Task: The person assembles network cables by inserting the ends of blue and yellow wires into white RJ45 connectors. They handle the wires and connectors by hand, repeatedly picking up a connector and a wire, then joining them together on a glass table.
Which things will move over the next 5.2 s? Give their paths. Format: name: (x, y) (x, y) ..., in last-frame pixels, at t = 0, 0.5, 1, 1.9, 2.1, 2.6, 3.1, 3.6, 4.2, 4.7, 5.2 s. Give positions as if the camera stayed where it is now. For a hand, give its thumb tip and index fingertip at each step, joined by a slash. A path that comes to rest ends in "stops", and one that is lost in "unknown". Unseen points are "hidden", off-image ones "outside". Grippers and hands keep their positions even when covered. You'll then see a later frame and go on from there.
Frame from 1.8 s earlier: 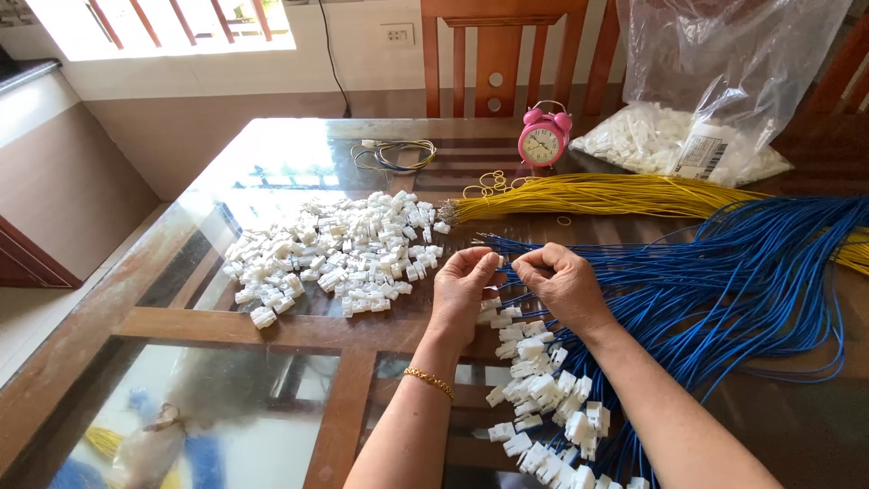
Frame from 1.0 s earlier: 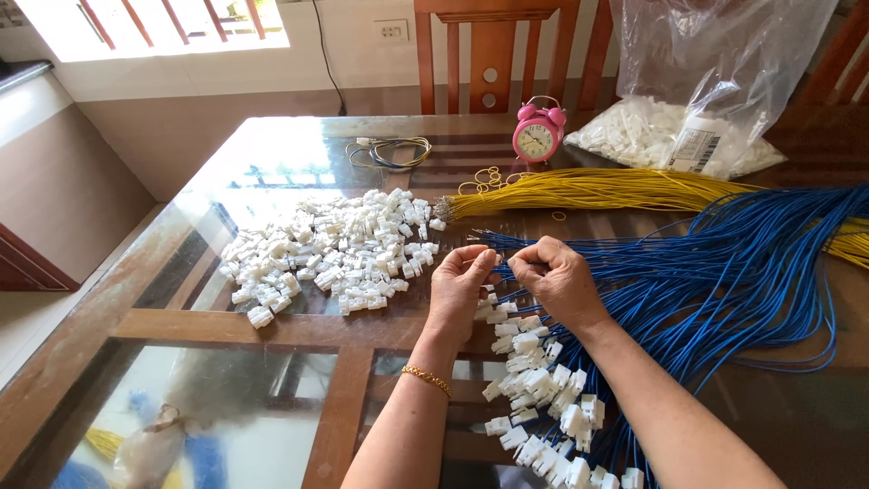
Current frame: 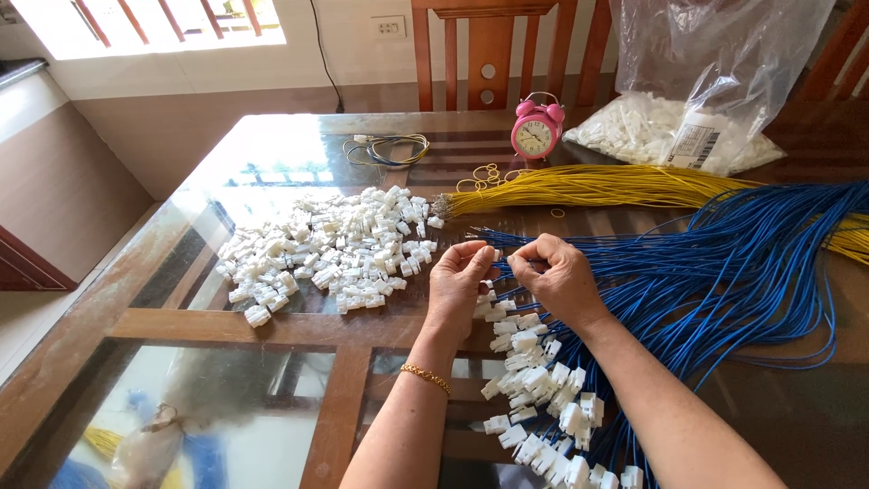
small bunch of blue wires: hidden hidden hidden hidden hidden hidden (507, 243) (509, 261) (524, 245) (518, 243) (526, 239)
single blue wire: (505, 258) (504, 260) (503, 277) hidden hidden hidden hidden hidden hidden hidden hidden
white plastic connector: (493, 254) (497, 256) (478, 280) (478, 280) (478, 280) (478, 280) hidden hidden hidden hidden hidden
left hand: (489, 249)/(484, 244) (494, 251)/(490, 247) (455, 232)/(472, 247) (468, 274)/(473, 258) (474, 279)/(477, 263) (479, 279)/(474, 264) (467, 277)/(489, 281) (470, 284)/(490, 295) (457, 267)/(463, 259) (490, 255)/(500, 259) (451, 235)/(456, 232)
right hand: (513, 262)/(511, 266) (506, 262)/(504, 266) (514, 256)/(515, 266) (504, 284)/(520, 299) (503, 275)/(512, 295) (513, 277)/(509, 264) (509, 256)/(516, 257) (500, 268)/(503, 269) (511, 248)/(514, 245) (513, 252)/(517, 256) (516, 243)/(519, 247)

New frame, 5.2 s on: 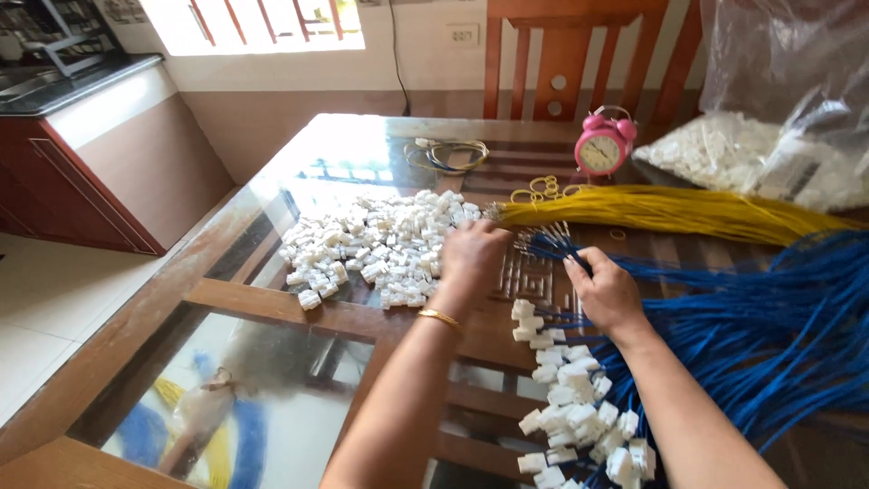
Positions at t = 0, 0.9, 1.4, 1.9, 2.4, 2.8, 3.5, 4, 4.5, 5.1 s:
white plastic connector: hidden (526, 262) (538, 266) (525, 257) (526, 258) (528, 263) (534, 266) (543, 268) (541, 272) (537, 260)
left hand: (499, 247)/(505, 244) (533, 262)/(529, 255) (545, 264)/(542, 254) (521, 257)/(525, 244) (521, 260)/(522, 243) (523, 263)/(521, 247) (530, 267)/(526, 249) (540, 268)/(537, 253) (548, 285)/(554, 263) (533, 258)/(538, 249)
right hand: (566, 262)/(569, 267) (577, 256)/(572, 268) (563, 266)/(563, 281) (565, 260)/(563, 266) (563, 261)/(562, 271) (560, 265)/(561, 275) (560, 266)/(561, 277) (558, 266)/(559, 279) (558, 261)/(558, 279) (548, 269)/(551, 283)

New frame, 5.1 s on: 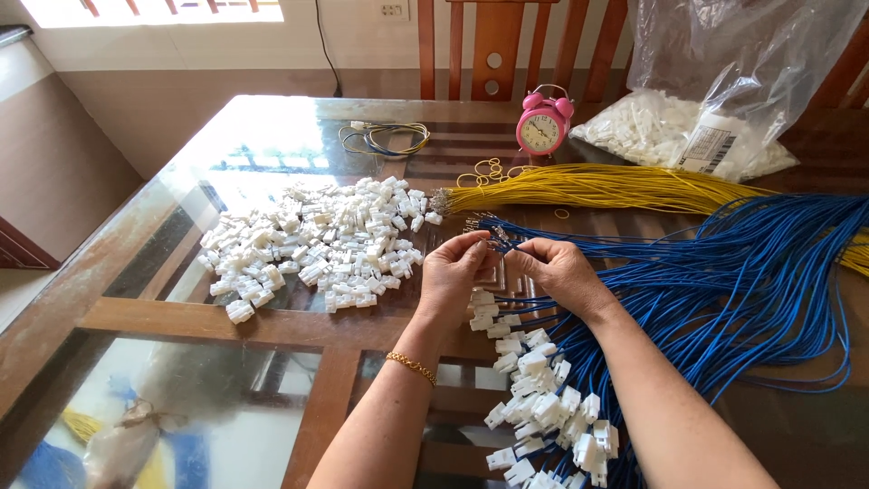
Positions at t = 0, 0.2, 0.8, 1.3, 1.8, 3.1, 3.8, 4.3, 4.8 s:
white plastic connector: (489, 246) (486, 246) (490, 240) (479, 295) stops
left hand: (484, 243)/(488, 233) (482, 244)/(483, 229) (490, 251)/(487, 226) (489, 249)/(481, 223) (426, 264)/(420, 255) (471, 239)/(468, 226) (473, 245)/(471, 227) (479, 251)/(477, 230) (480, 250)/(476, 229)

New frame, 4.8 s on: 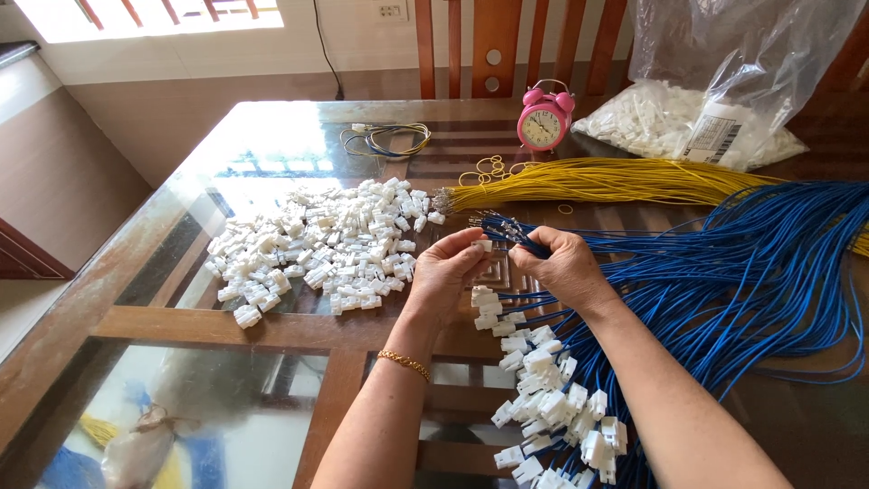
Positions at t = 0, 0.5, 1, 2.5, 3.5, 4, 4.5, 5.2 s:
white plastic connector: (483, 246) (493, 251) (488, 254) (481, 275) (479, 285) stops
white plastic connector: hidden hidden hidden hidden (400, 247) (410, 262) (459, 234) (476, 237)
left hand: (483, 248)/(478, 228) (496, 252)/(493, 233) (488, 244)/(496, 237) (485, 246)/(476, 226) (413, 250)/(413, 236) (415, 282)/(417, 258) (466, 244)/(468, 221) (468, 239)/(465, 226)
right hand: (508, 257)/(511, 260) (507, 254)/(510, 260) (505, 251)/(508, 263) (505, 248)/(506, 259) (514, 248)/(516, 262) (514, 249)/(516, 264) (513, 246)/(516, 260) (515, 241)/(519, 256)

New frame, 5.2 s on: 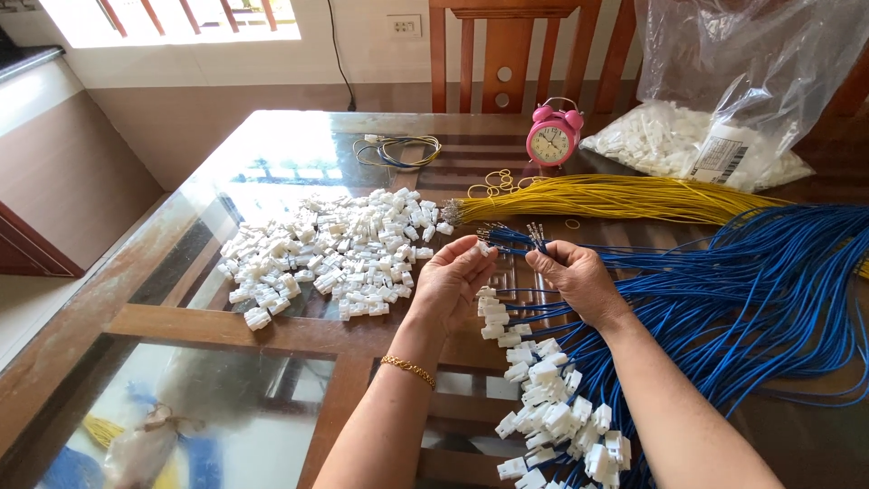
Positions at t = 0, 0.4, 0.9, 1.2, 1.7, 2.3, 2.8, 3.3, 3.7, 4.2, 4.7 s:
small bunch of blue wires: (542, 249) (541, 249) (544, 250) (544, 253) (543, 254) (542, 256) (538, 258) (539, 258) (540, 254) (532, 267) (534, 262)
white plastic connector: (485, 249) (476, 248) (486, 250) (489, 254) (488, 254) (490, 260) (493, 258) (500, 259) (501, 272) (509, 268) (493, 275)
left hand: (477, 250)/(474, 237) (477, 251)/(472, 233) (484, 254)/(483, 238) (486, 255)/(488, 240) (483, 256)/(485, 239) (491, 261)/(483, 241) (494, 260)/(487, 241) (502, 262)/(495, 242) (504, 272)/(504, 248) (523, 264)/(518, 254) (501, 259)/(502, 258)
right hand: (524, 253)/(527, 268) (525, 254)/(529, 269) (523, 253)/(528, 265) (519, 258)/(526, 266) (518, 263)/(525, 267) (519, 268)/(524, 269) (517, 269)/(523, 274) (519, 267)/(523, 273) (521, 258)/(523, 267) (506, 275)/(511, 279) (515, 268)/(516, 275)

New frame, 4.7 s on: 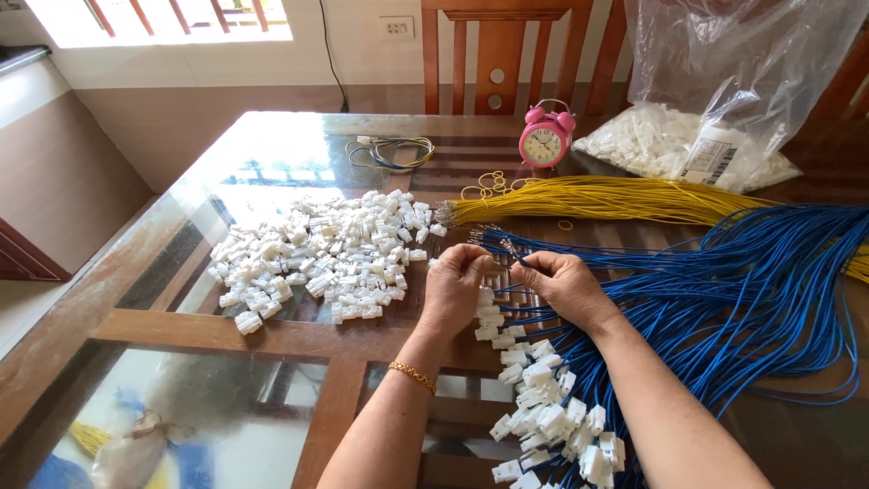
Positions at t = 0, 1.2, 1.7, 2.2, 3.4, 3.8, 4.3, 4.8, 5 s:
white plastic connector: hidden (447, 255) (467, 236) (465, 244) (473, 258) (480, 260) stops
left hand: (494, 260)/(495, 260) (444, 262)/(447, 246) (462, 248)/(463, 230) (461, 253)/(459, 235) (466, 258)/(472, 247) (472, 261)/(474, 248) (475, 261)/(474, 250) (483, 260)/(471, 248) (486, 259)/(471, 246)

